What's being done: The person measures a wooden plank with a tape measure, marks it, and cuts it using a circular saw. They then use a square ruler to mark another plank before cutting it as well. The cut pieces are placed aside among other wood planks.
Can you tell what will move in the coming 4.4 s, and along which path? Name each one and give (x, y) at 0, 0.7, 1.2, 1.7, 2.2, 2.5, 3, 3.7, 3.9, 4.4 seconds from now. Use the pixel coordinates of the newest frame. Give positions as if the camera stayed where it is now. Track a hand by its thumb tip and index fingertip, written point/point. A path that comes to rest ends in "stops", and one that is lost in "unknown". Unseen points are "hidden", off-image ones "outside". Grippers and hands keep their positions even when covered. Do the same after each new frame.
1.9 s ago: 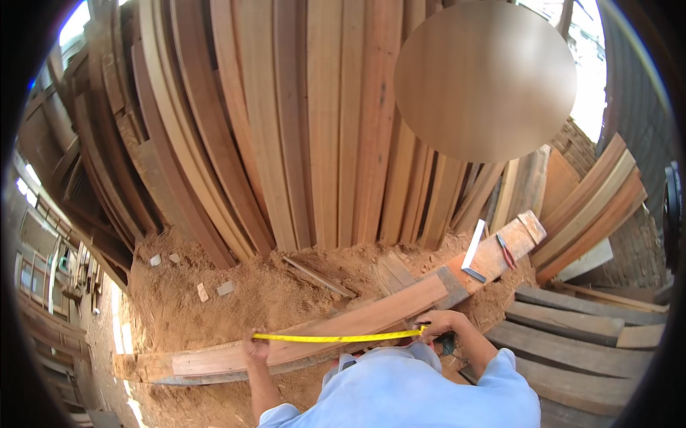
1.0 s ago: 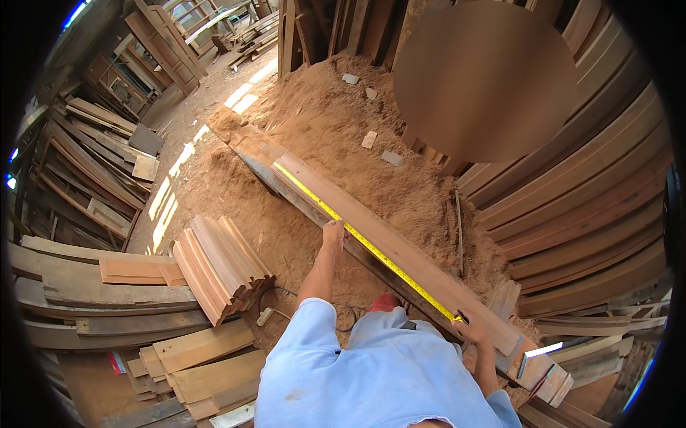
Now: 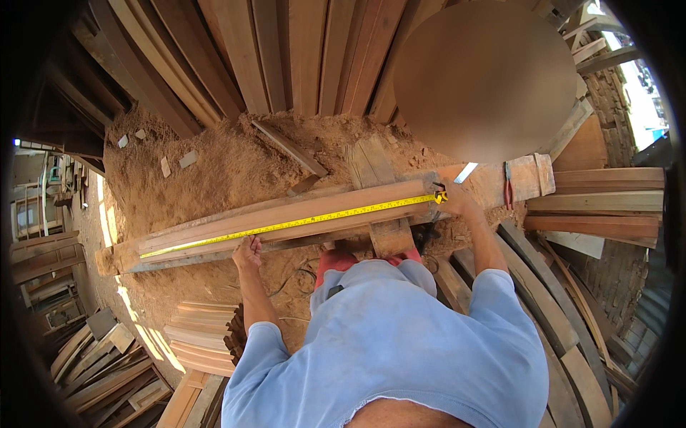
yellow tape measure: (439, 195) (441, 193) (400, 240) (412, 218) (482, 183) (480, 180) (489, 181) stops
wooden T-shaped saw guide: (289, 149) (289, 149) (289, 149) (289, 149) (289, 149) (284, 151) (296, 142) (382, 179) (380, 175) (381, 162)
left hand: (243, 235)/(247, 236) (243, 231)/(246, 234) (235, 244)/(239, 242) (395, 217)/(396, 216) (319, 192)/(308, 175) (298, 198)/(288, 183) (293, 174)/(286, 174) (337, 266)/(341, 245) (346, 257)/(354, 220) (354, 237)/(373, 219)
right hand: (439, 207)/(443, 188) (440, 205)/(439, 181) (404, 251)/(391, 239) (410, 229)/(408, 216) (482, 166)/(493, 168) (485, 165)/(500, 167) (458, 207)/(459, 209) (394, 226)/(392, 220) (390, 227)/(393, 221) (388, 213)/(387, 210)

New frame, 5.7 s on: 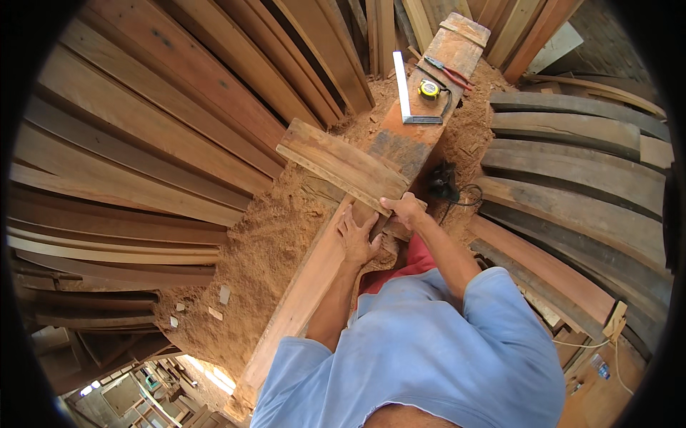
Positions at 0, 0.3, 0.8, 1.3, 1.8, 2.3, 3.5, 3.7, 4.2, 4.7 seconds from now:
wooden T-shaped saw guide: (343, 166) (342, 166) (340, 172) (338, 177) (332, 196) (339, 175) (340, 164) stops
green circular saw: (442, 183) (442, 183) (442, 183) (442, 183) (455, 196) (469, 195) (430, 198) (424, 199) (421, 196) (418, 192)
left hand: (379, 237)/(377, 215) (378, 238)/(375, 215) (370, 245)/(368, 225) (368, 249)/(366, 230) (371, 263)/(366, 249) (370, 252)/(368, 230) (382, 235)/(379, 212) (385, 234)/(381, 211) (412, 297)/(403, 298) (461, 322)/(453, 316)
right hand: (381, 200)/(389, 198) (387, 202)/(393, 203) (457, 224)/(461, 227) (449, 224)/(449, 221) (434, 204)/(434, 198) (468, 204)/(470, 196) (435, 221)/(436, 205) (430, 219)/(432, 205) (427, 212)/(425, 198) (426, 209)/(422, 194)

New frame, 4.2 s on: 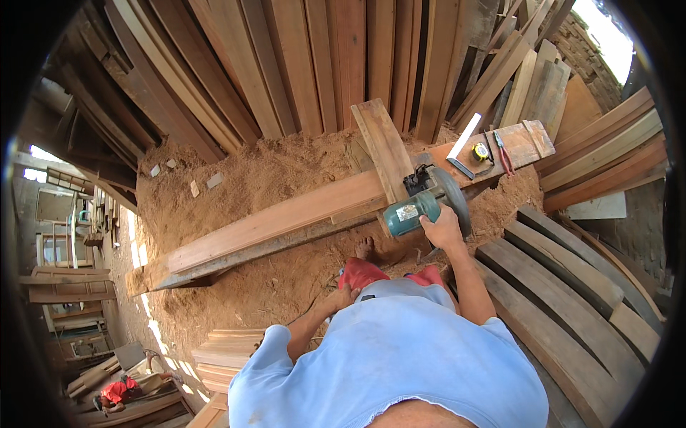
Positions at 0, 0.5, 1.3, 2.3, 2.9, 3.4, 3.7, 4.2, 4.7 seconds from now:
green circular saw: (427, 207) (427, 205) (432, 208) (431, 205) (421, 210) (415, 209) (414, 208) (412, 204) (411, 201)
left hand: (357, 291)/(348, 289) (388, 323)/(385, 315) (376, 220)/(371, 194) (373, 221)/(372, 198) stops
right hand: (424, 217)/(429, 209) (424, 216)/(429, 207) (434, 223)/(438, 219) (431, 223)/(435, 217) (423, 232)/(426, 228) (415, 232)/(419, 229) (414, 232)/(418, 229) (412, 227)/(415, 223) (412, 224)/(415, 220)

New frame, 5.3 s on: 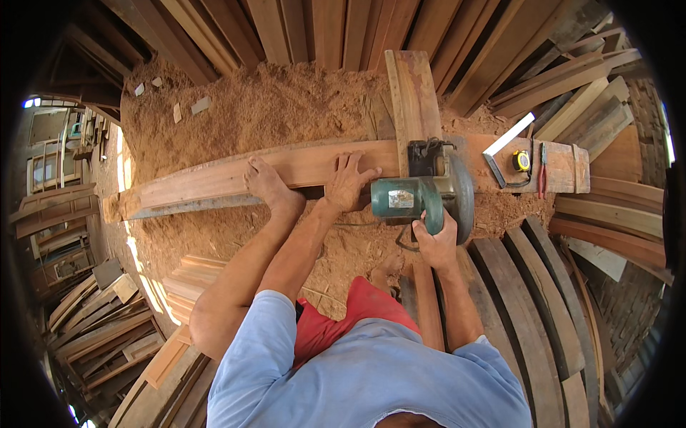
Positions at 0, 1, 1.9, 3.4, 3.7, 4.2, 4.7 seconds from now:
green circular saw: (426, 194) (425, 186) (424, 174) (423, 161) (422, 154) (422, 134) (446, 164)
left hand: (366, 185)/(379, 171) (367, 193)/(373, 171) (372, 197)/(367, 168) (372, 198)/(367, 171) (372, 196)/(366, 171) (361, 196)/(361, 170) (362, 195)/(362, 166)
right hand: (417, 223)/(423, 219) (418, 213)/(422, 210) (417, 201)/(422, 198) (416, 185)/(421, 181) (415, 178)/(417, 171) (403, 153)/(406, 139) (435, 188)/(442, 170)

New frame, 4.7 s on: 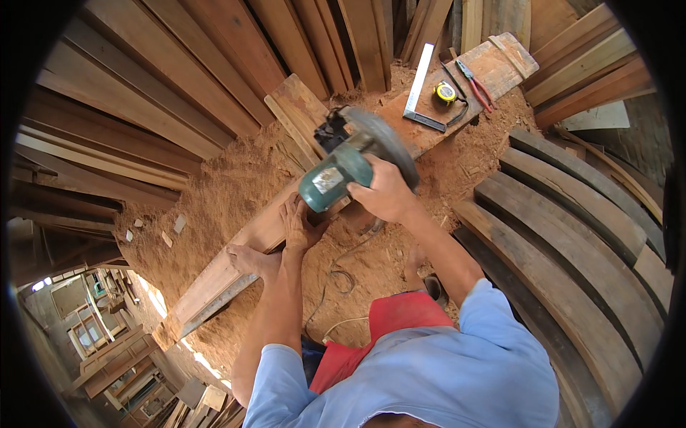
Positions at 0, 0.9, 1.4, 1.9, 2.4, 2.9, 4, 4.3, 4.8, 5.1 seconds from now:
wooden T-shaped saw guide: (311, 131) (311, 131) (311, 131) (311, 131) (311, 131) (311, 131) (309, 142) (244, 148) (236, 166) (236, 166)
green circular saw: (355, 158) (449, 206) (452, 194) (437, 214) (425, 195) stops
small wooden offcut: hidden (378, 141) (378, 141) (378, 141) (378, 141) (417, 131) hidden hidden hidden hidden
left hand: (328, 223)/(311, 200) (311, 226)/(298, 187) (313, 223)/(303, 192) (321, 224)/(300, 196) (317, 224)/(309, 194) (335, 213)/(325, 187) (307, 224)/(315, 200) (241, 214)/(242, 197) (256, 226)/(249, 214) (280, 188)/(270, 173)
right hand: (354, 186)/(355, 165) (440, 215)/(443, 207) (438, 203)/(439, 199) (418, 212)/(418, 209) (416, 179)/(423, 177) (429, 130)/(432, 130) (406, 164)/(415, 156) (425, 146)/(435, 137) (422, 134)/(425, 125) (421, 133)/(427, 124)

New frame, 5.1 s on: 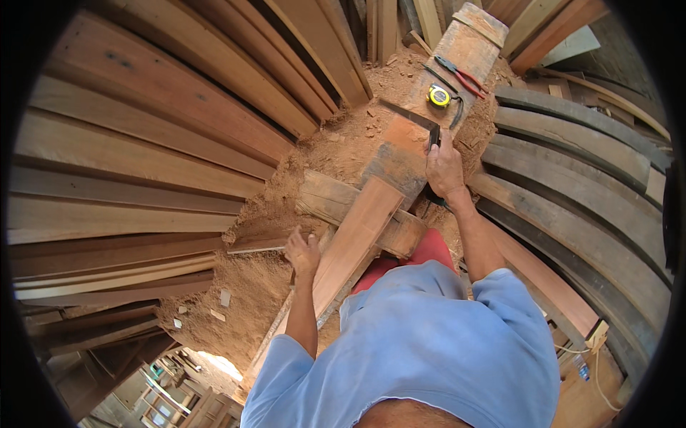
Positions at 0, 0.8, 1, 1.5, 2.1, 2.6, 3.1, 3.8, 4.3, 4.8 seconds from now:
metal try square: (420, 121) (386, 179) (384, 178) (385, 179) (405, 196) (375, 176) (387, 185) (388, 183) (389, 182) (381, 174)
left hand: (313, 238)/(298, 226) (343, 224)/(329, 213) (342, 225)/(329, 213) (342, 225)/(329, 214) (381, 240)/(383, 221) (343, 183)/(344, 177) (356, 185)/(358, 183) (358, 184)/(360, 184) (359, 185)/(361, 185) (356, 195)/(358, 190)
right hand: (432, 150)/(434, 137) (399, 205)/(398, 200) (399, 205)/(397, 201) (400, 207)/(397, 199) (384, 232)/(393, 224) (376, 234)/(387, 229) (371, 234)/(386, 230) (373, 233)/(387, 230) (373, 232)/(387, 229) (369, 227)/(381, 218)

